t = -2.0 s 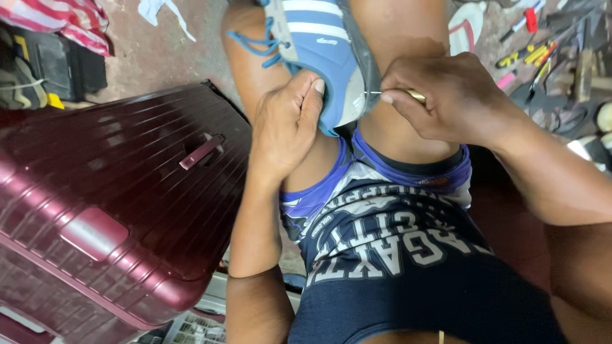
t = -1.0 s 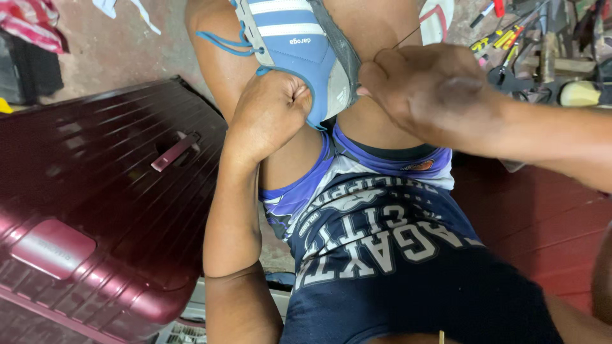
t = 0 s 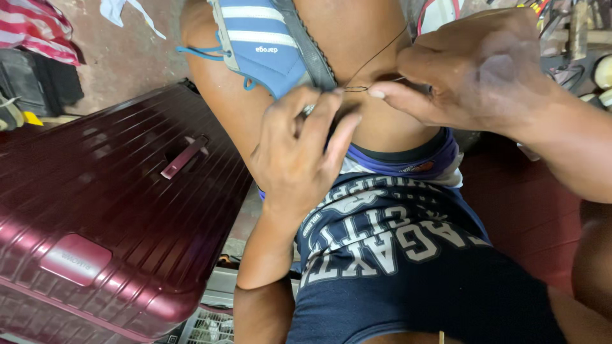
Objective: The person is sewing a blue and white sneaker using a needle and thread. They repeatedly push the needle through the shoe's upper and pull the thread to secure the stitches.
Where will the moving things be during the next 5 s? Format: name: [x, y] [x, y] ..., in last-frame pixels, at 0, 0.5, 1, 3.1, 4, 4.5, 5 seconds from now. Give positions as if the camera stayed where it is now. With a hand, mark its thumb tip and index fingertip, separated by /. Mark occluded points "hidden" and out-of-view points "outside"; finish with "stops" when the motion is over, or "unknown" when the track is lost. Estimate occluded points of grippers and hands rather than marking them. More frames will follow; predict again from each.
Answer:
blue and white sneaker: [273, 50] [280, 44] [281, 51] [277, 67] [267, 64] [267, 57] [272, 56]
sewing awl with yellowish handle: [406, 83] [411, 78] [403, 87] hidden [416, 39] [453, 60] [421, 43]
dark sewing thread: [359, 76] [365, 75] [373, 74] [338, 82] [347, 82] [355, 96] [352, 76]
left hand: [352, 117]/[335, 96] [350, 102]/[338, 83] [335, 101]/[327, 96] [317, 148]/[314, 146] [309, 126]/[288, 113] [300, 114]/[288, 116] [232, 108]/[235, 97]
right hand: [382, 93]/[420, 72] [383, 87]/[424, 70] [377, 101]/[398, 82] [390, 46]/[412, 59] [385, 50]/[392, 53] [408, 88]/[425, 86] [405, 58]/[395, 42]

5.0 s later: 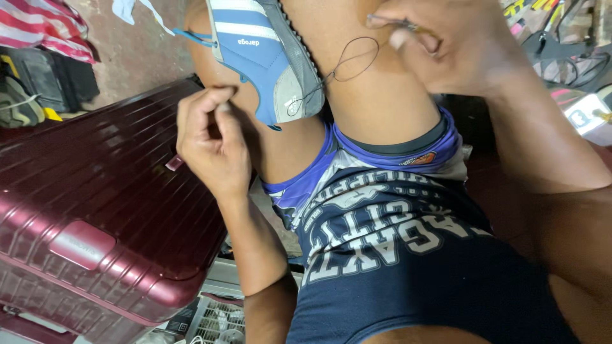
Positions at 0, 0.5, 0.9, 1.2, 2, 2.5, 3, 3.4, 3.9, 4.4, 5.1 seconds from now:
blue and white sneaker: [260, 46] [260, 47] [261, 48] [262, 51] [265, 44] [273, 42] [289, 40] [284, 43] [288, 44] [280, 41] [279, 33]
sewing awl with yellowish handle: [413, 29] [347, 54] [353, 61] [357, 65] [368, 76] [350, 76] [369, 63] [349, 85] [350, 81] [348, 75] [382, 73]
dark sewing thread: [344, 65] [317, 82] [355, 57] [356, 84] [350, 74] [341, 76] [334, 82] [328, 87] [238, 110] [328, 83] [353, 78]
left hand: [222, 100]/[224, 88] [234, 98]/[232, 83] [240, 98]/[241, 86] [259, 97]/[262, 91] [268, 87]/[259, 102] [273, 91]/[250, 111] [255, 88]/[256, 87] [268, 87]/[271, 87] [177, 108]/[167, 120] [272, 88]/[268, 77] [276, 87]/[266, 103]
right hand: [398, 45]/[386, 28] [357, 61]/[351, 32] [393, 55]/[389, 28] [402, 54]/[399, 26] [384, 68]/[378, 47] [313, 116]/[321, 47] [330, 97]/[346, 34] [314, 110]/[320, 52] [315, 103]/[319, 52] [318, 102]/[322, 41] [356, 90]/[369, 68]

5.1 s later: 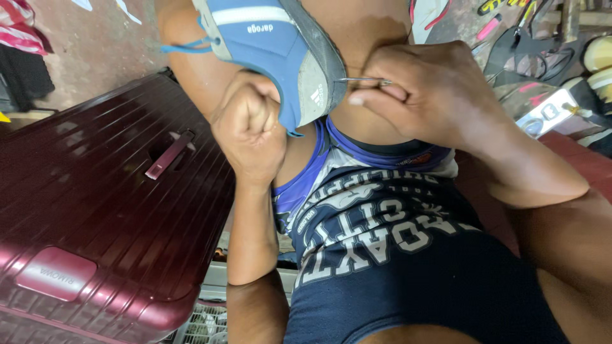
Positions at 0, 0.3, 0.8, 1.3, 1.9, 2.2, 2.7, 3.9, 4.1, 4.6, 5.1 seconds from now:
blue and white sneaker: [273, 38] [272, 43] [242, 40] [257, 43] [254, 45] [254, 42] [261, 44] [262, 47] [254, 48] [307, 60] [268, 51]
sewing awl with yellowish handle: [382, 82] [402, 60] [304, 56] [335, 14] [374, 90] [364, 86] [325, 73] [312, 75] [333, 73] [391, 67] [338, 84]
dark sewing thread: [352, 86] [359, 79] [212, 129] [274, 91] [357, 40] [357, 40] [357, 40] [357, 40] [328, 66] [256, 131] [310, 85]
left hand: [272, 97]/[262, 114] [280, 104]/[285, 90] [287, 108]/[290, 94] [263, 106]/[262, 104] [279, 100]/[262, 99] [288, 89]/[275, 99] [294, 87]/[281, 96] [293, 83]/[280, 98] [288, 83]/[275, 105] [258, 145]/[248, 141] [269, 95]/[261, 110]
right hand: [357, 100]/[370, 78] [367, 73]/[373, 84] [272, 50]/[306, 61] [307, 29]/[318, 43] [367, 84]/[347, 72] [354, 84]/[332, 73] [346, 78]/[342, 75] [331, 79]/[341, 76] [315, 80]/[323, 73] [362, 72]/[371, 68] [337, 94]/[349, 84]

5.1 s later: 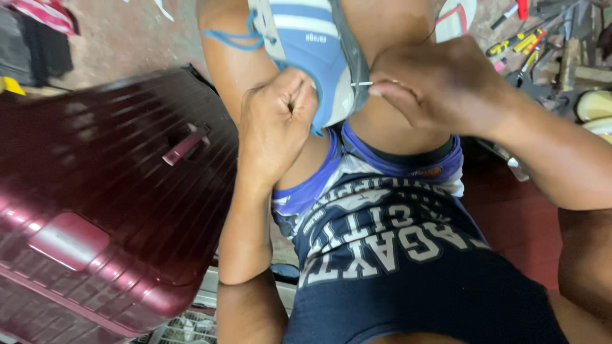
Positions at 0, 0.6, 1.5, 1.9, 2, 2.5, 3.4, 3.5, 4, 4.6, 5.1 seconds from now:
blue and white sneaker: [316, 44] [307, 46] [305, 42] [307, 34] [309, 33] [312, 33] [314, 38] [308, 42] [314, 39] [311, 35] [317, 36]
sewing awl with yellowish handle: [375, 84] [374, 81] [435, 55] [434, 77] [432, 74] [402, 51] [384, 103] [390, 102] [423, 98] hidden hidden
dark sewing thread: [352, 79] [426, 32] [382, 60] [386, 71] [391, 61] [387, 54] [407, 50] [430, 26] [365, 112] [384, 80] [381, 76]
left hand: [310, 85]/[298, 98] [311, 100]/[296, 114] [297, 86]/[296, 81] [377, 106]/[364, 85] [379, 92]/[374, 75] [372, 85]/[362, 78] [351, 87]/[348, 82] [331, 93]/[326, 86] [383, 116]/[359, 52] [397, 122]/[334, 36] [324, 121]/[310, 72]
right hand: [372, 93]/[385, 85] [384, 88]/[392, 81] [402, 66]/[450, 50] [408, 90]/[452, 65] [407, 88]/[450, 65] [402, 67]/[453, 50] [381, 123]/[392, 87] [368, 133]/[376, 90] [385, 116]/[394, 104] [387, 93]/[389, 72] [411, 88]/[398, 58]

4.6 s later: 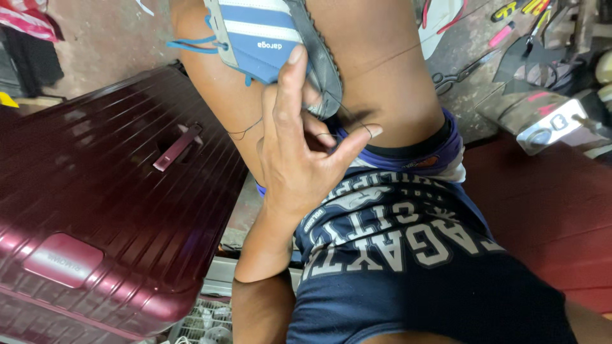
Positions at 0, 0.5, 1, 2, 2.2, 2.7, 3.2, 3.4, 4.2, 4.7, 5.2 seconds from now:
blue and white sneaker: [274, 46] [278, 48] [276, 56] [279, 41] [279, 40] [274, 33] [276, 41] [283, 48] [281, 40] stops
sewing awl with yellowish handle: hidden hidden [362, 88] [379, 73] [409, 70] [328, 58] [348, 69] [431, 23] [349, 73] [340, 56] [344, 67]
dark sewing thread: [359, 86] [355, 83] [254, 132] [352, 81] [359, 75] [233, 112] [410, 12] [361, 52] [377, 24] stops
left hand: [377, 130]/[294, 49] [299, 135]/[273, 89] [203, 151]/[199, 177] [273, 90]/[259, 114] [275, 98]/[273, 96] [302, 97]/[303, 75] [289, 99]/[280, 99] [203, 129]/[186, 115] [308, 78]/[308, 76] [307, 76]/[305, 79] [306, 79]/[306, 80]
right hand: [366, 98]/[366, 75] [387, 95]/[371, 62] [316, 121]/[328, 58] [349, 113]/[367, 57] [362, 86]/[385, 81] [295, 54]/[317, 60] [308, 54]/[330, 63] [457, 17]/[421, 28] [376, 77]/[352, 65] [370, 81]/[350, 62] [356, 70]/[357, 62]

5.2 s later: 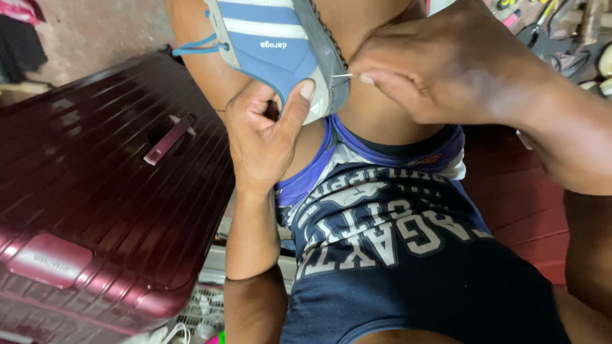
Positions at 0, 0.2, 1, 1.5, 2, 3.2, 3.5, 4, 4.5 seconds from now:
blue and white sneaker: [280, 48] [282, 46] [280, 43] [282, 42] [317, 61] [291, 47] [290, 51] [285, 50] [270, 50]
sewing awl with yellowish handle: [350, 75] [385, 65] [336, 53] [376, 52] [418, 50] [349, 64] [356, 58] [366, 48] [439, 43]
dark sewing thread: [386, 27] [386, 27] [386, 27] [305, 81] [232, 130] hidden hidden [334, 74] [361, 57]
left hand: [308, 84]/[308, 85] [308, 82]/[306, 82] [306, 75]/[305, 78] [307, 71]/[301, 88] [281, 149]/[266, 138] [283, 90]/[276, 114] [280, 91]/[268, 113] [280, 85]/[271, 109] [251, 111]/[231, 98]
right hand: [364, 78]/[364, 69] [365, 73]/[360, 65] [348, 78]/[360, 64] [336, 73]/[340, 48] [389, 65]/[401, 58] [362, 69]/[366, 63] [370, 73]/[371, 57] [363, 77]/[402, 40] [406, 65]/[455, 33]

